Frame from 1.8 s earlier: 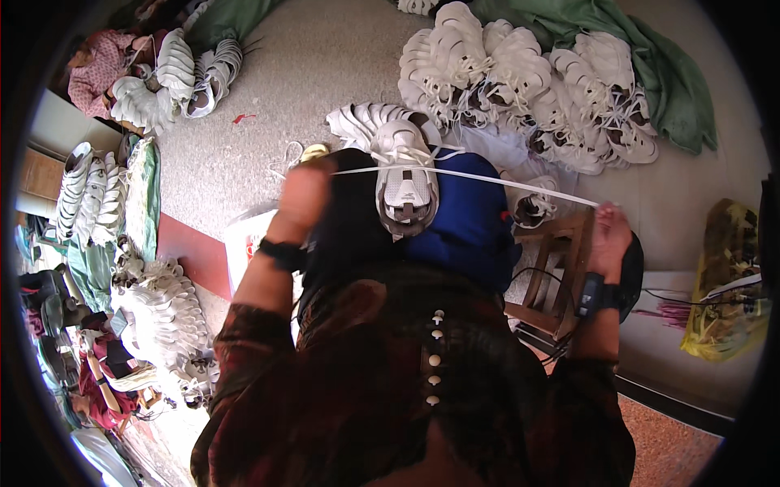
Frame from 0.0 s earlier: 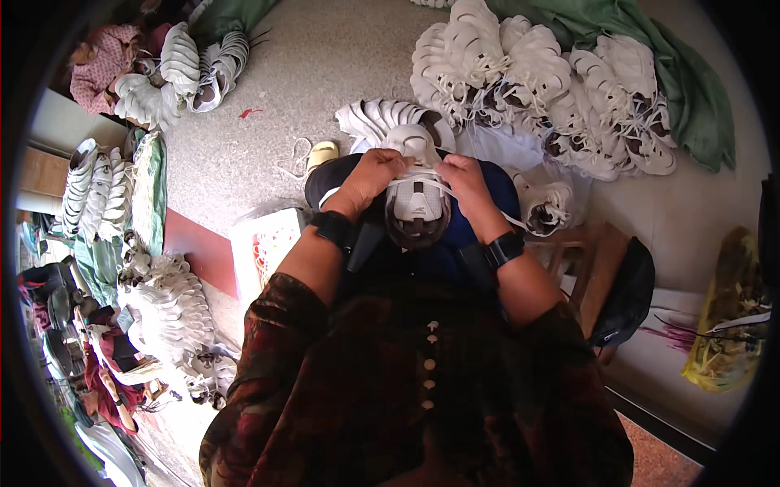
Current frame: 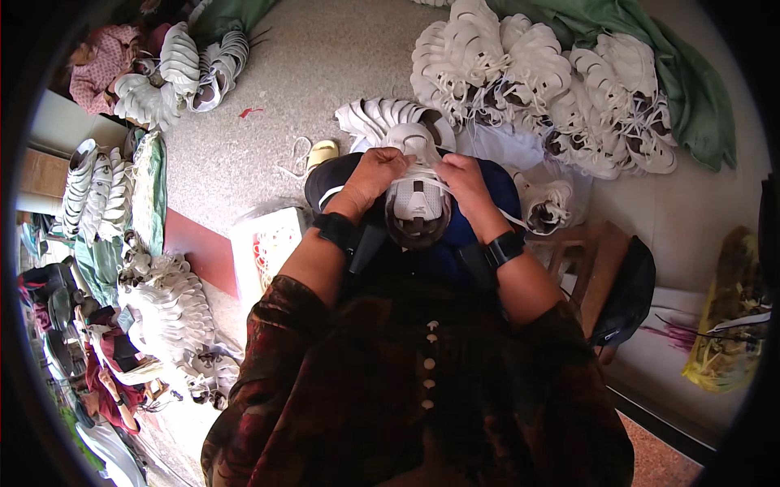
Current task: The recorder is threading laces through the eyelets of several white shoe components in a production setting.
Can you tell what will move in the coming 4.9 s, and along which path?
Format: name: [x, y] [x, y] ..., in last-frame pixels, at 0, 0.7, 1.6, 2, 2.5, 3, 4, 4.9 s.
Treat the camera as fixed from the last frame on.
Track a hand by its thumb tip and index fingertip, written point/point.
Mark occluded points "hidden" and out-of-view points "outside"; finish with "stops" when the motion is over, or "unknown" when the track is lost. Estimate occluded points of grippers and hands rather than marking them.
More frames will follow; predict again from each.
white shoe upper: [417, 190] [414, 187] [414, 187] [414, 187] [416, 187] [413, 187] [414, 165] [410, 178]
white shoelace: [422, 178] [422, 177] [414, 175] [419, 173] [425, 172] [421, 171] [445, 167] [409, 169]
left hand: [406, 165]/[407, 174] [350, 182]/[349, 181] [225, 235]/[226, 237] [223, 261]/[220, 265] [395, 194]/[392, 194] [391, 186]/[389, 187] [430, 182]/[424, 180] [389, 175]/[388, 170]
right hand: [433, 167]/[436, 176] [503, 185]/[504, 179] [595, 185]/[594, 184] [634, 216]/[636, 218] [442, 180]/[457, 185] [439, 172]/[445, 175] [437, 182]/[437, 182] [408, 187]/[408, 183]

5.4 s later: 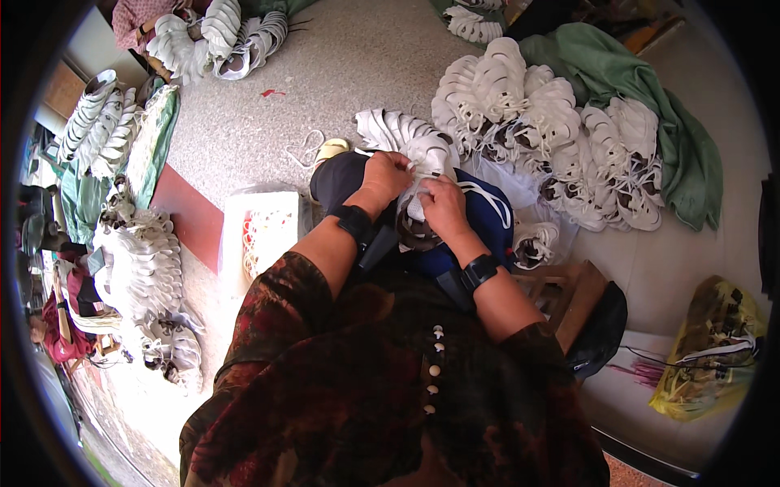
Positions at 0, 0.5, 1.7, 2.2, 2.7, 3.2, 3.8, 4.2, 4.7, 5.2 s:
white shoelace: [423, 178] [426, 182] [466, 185] [437, 179] [447, 183] [439, 182] [438, 187] [438, 184] [432, 179] [428, 178]
left hand: [408, 174]/[409, 171] [413, 188]/[404, 183] [450, 189]/[454, 182] [412, 182]/[418, 179] [421, 198]/[425, 191] [419, 196]/[421, 191] [419, 195]/[422, 188] [420, 189]/[422, 182] [410, 173]/[412, 173] [402, 177]/[408, 171]
right hand: [422, 195]/[422, 183] [424, 187]/[423, 182] [476, 185]/[477, 183] [442, 203]/[441, 202] [459, 200]/[458, 204] [448, 205]/[446, 203] [444, 198]/[444, 197] [439, 195]/[438, 194] [440, 194]/[444, 179] [441, 170]/[440, 176]

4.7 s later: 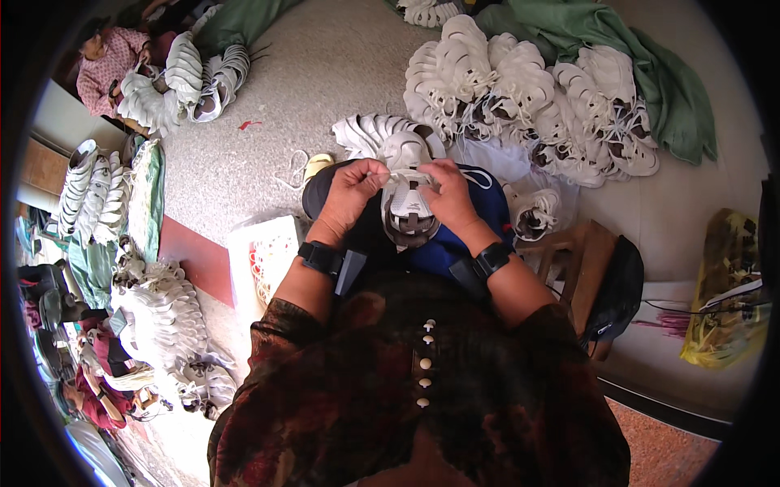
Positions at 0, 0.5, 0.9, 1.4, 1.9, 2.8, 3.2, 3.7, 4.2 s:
left hand: [384, 175]/[386, 175] [380, 181]/[385, 173] [392, 193]/[392, 187] [402, 192]/[405, 188] [398, 191]/[400, 187] [385, 156]/[392, 162] [204, 197]/[211, 191] [385, 181]/[381, 178] [403, 162]/[407, 167]
right hand: [422, 188]/[422, 172] [416, 164]/[418, 170] [417, 161]/[421, 167] [415, 161]/[421, 166] [426, 198]/[428, 191] [445, 167]/[445, 168] [615, 209]/[619, 205] [439, 186]/[440, 182] [433, 177]/[433, 178]

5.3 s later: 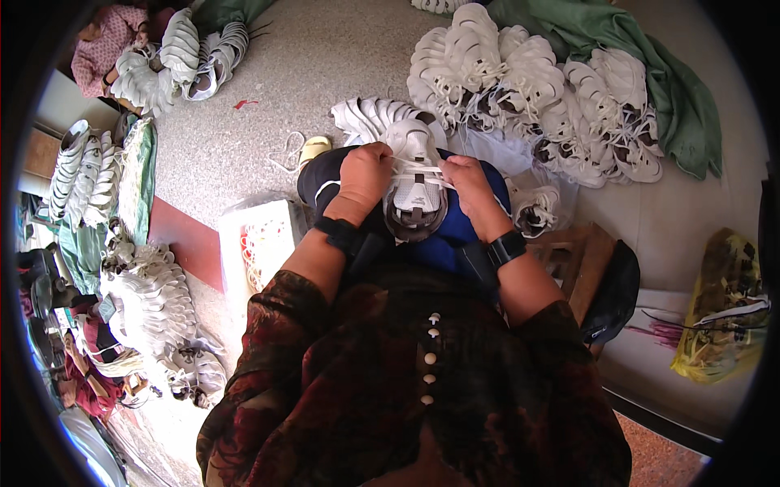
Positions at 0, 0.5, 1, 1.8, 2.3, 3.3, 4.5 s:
left hand: [387, 160]/[389, 156] [391, 161]/[381, 160] [332, 170]/[327, 171] [398, 168]/[387, 166] [395, 180]/[389, 182] [397, 203]/[393, 198] [405, 188]/[404, 184]
right hand: [438, 163]/[436, 173] [438, 170]/[444, 181] [501, 186]/[505, 186] [436, 186]/[439, 175] [443, 183]/[440, 181] [443, 185]/[445, 185] [451, 194]/[450, 191]

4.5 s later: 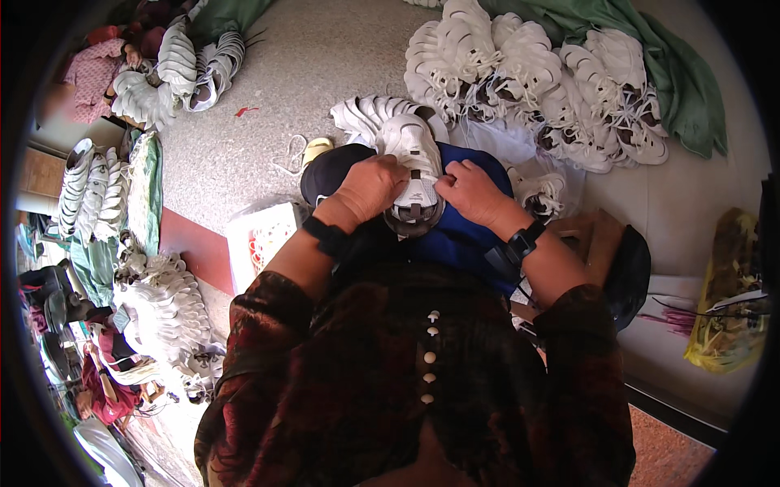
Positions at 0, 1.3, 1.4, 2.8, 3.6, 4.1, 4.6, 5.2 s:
left hand: [402, 184]/[401, 180] [248, 245]/[245, 243] [287, 225]/[284, 227] unknown
right hand: [449, 187]/[448, 184] [599, 198]/[601, 198] [544, 196]/[550, 197] [445, 189]/[423, 166] [444, 192]/[443, 176] [441, 182]/[435, 176] [430, 176]/[431, 177] [417, 152]/[418, 150]

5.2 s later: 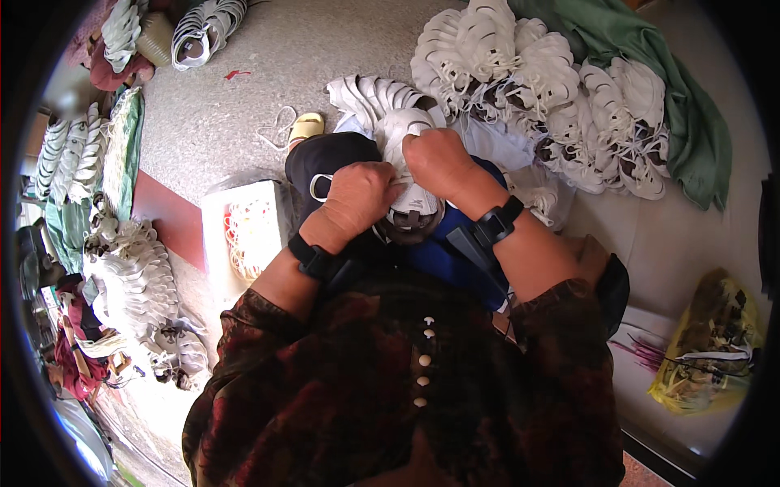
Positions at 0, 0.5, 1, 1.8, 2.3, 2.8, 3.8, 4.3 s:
white shoelace: [407, 177] [422, 177] [427, 166] [421, 179] [413, 180] [415, 179] [403, 176] [404, 174]
right hand: [423, 153]/[423, 151] [440, 170]/[445, 172] [451, 152]/[451, 152] [435, 194]/[441, 189] [437, 192]/[443, 183] [435, 193]/[440, 183] [423, 178]/[428, 176] [422, 175]/[433, 178]

